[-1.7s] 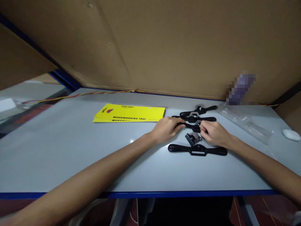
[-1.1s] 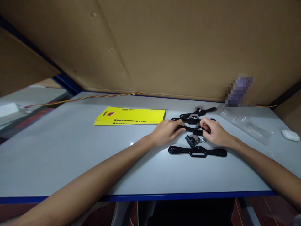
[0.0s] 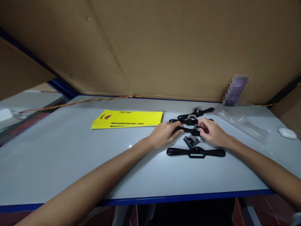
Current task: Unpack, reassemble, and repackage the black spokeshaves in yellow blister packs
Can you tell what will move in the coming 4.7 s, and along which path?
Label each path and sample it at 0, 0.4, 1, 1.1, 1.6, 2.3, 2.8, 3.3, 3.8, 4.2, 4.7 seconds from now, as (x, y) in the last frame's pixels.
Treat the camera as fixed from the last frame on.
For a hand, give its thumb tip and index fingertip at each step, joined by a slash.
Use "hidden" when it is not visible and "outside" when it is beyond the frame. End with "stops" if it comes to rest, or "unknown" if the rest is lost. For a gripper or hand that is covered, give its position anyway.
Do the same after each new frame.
slotted steel blade: hidden hidden hidden hidden (198, 129) (197, 130) (195, 136) stops
left hand: (182, 130)/(182, 129) (183, 130)/(182, 129) (182, 130)/(182, 129) (182, 130)/(182, 129) (182, 130)/(182, 129) (182, 130)/(182, 129) (182, 129)/(182, 127) (183, 129)/(184, 127) (183, 129)/(187, 123) stops
right hand: (200, 129)/(200, 128) (198, 131)/(198, 131) (197, 128)/(197, 129) (196, 131)/(197, 130) (203, 126)/(199, 131) (201, 127)/(196, 127) (204, 127)/(199, 124) (198, 120)/(194, 120) (194, 120)/(191, 121) (197, 118)/(195, 125) (197, 118)/(193, 116)

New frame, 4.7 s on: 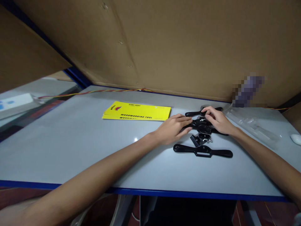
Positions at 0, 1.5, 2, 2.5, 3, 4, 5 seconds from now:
slotted steel blade: (198, 117) (198, 117) (198, 117) (198, 117) (198, 117) (201, 120) (214, 129)
right hand: (205, 116)/(201, 114) (200, 121)/(203, 119) (201, 117)/(205, 118) (202, 118)/(205, 119) (199, 120)/(202, 119) (203, 119)/(204, 119) (208, 111)/(207, 112)

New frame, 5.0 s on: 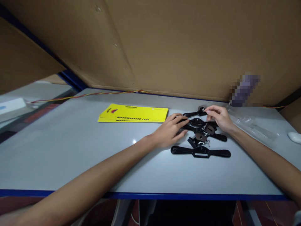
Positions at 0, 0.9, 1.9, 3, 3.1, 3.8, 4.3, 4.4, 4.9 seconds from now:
black spokeshave body: (201, 112) (198, 116) stops
right hand: (205, 111)/(204, 112) (196, 113)/(200, 116) (198, 115)/(201, 112) (196, 113)/(202, 114) (196, 114)/(201, 113) (197, 117)/(201, 111) (196, 114)/(200, 112) (198, 115)/(199, 111) (195, 113)/(199, 112)

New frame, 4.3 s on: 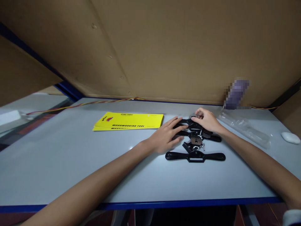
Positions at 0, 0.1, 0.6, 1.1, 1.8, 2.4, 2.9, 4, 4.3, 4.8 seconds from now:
slotted steel blade: hidden hidden hidden hidden (194, 117) (194, 117) (195, 119) (203, 124) (209, 123) (210, 126)
right hand: (191, 118)/(195, 116) (194, 119)/(195, 115) (191, 117)/(194, 116) (195, 117)/(192, 116) (196, 119)/(192, 116) (196, 121)/(192, 116) (195, 122)/(194, 123) (204, 126)/(204, 127) (212, 123)/(212, 122) (215, 124)/(214, 123)

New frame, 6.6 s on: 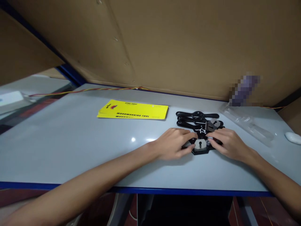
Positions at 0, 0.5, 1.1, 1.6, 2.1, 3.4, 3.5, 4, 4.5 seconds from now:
black blade cap: (192, 141) (191, 139) (183, 133) (186, 130) (194, 140) (196, 146) stops
small silver screw: hidden hidden hidden hidden hidden (215, 139) (213, 139) (208, 139) (202, 144)
left hand: (193, 144)/(196, 139) (185, 137)/(192, 137) (183, 136)/(182, 132) (189, 135)/(181, 136) (197, 145)/(188, 146) (193, 150)/(202, 146) (196, 150)/(203, 140) (197, 148)/(202, 140) (197, 147)/(199, 141)
right hand: (210, 138)/(206, 139) (208, 142)/(206, 142) (207, 150)/(211, 152) (204, 148)/(205, 145) (209, 140)/(207, 140) (218, 141)/(214, 141) (215, 141)/(211, 142) (212, 142)/(208, 143) (205, 144)/(204, 146)

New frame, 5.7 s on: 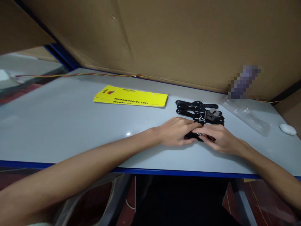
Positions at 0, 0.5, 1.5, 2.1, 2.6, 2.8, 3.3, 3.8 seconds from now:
right hand: (201, 136)/(192, 133) (200, 135)/(195, 133) (199, 134)/(201, 136) (198, 136)/(196, 132) (199, 139)/(200, 141) (201, 136)/(202, 140) (197, 138)/(195, 134) (199, 142)/(193, 139)

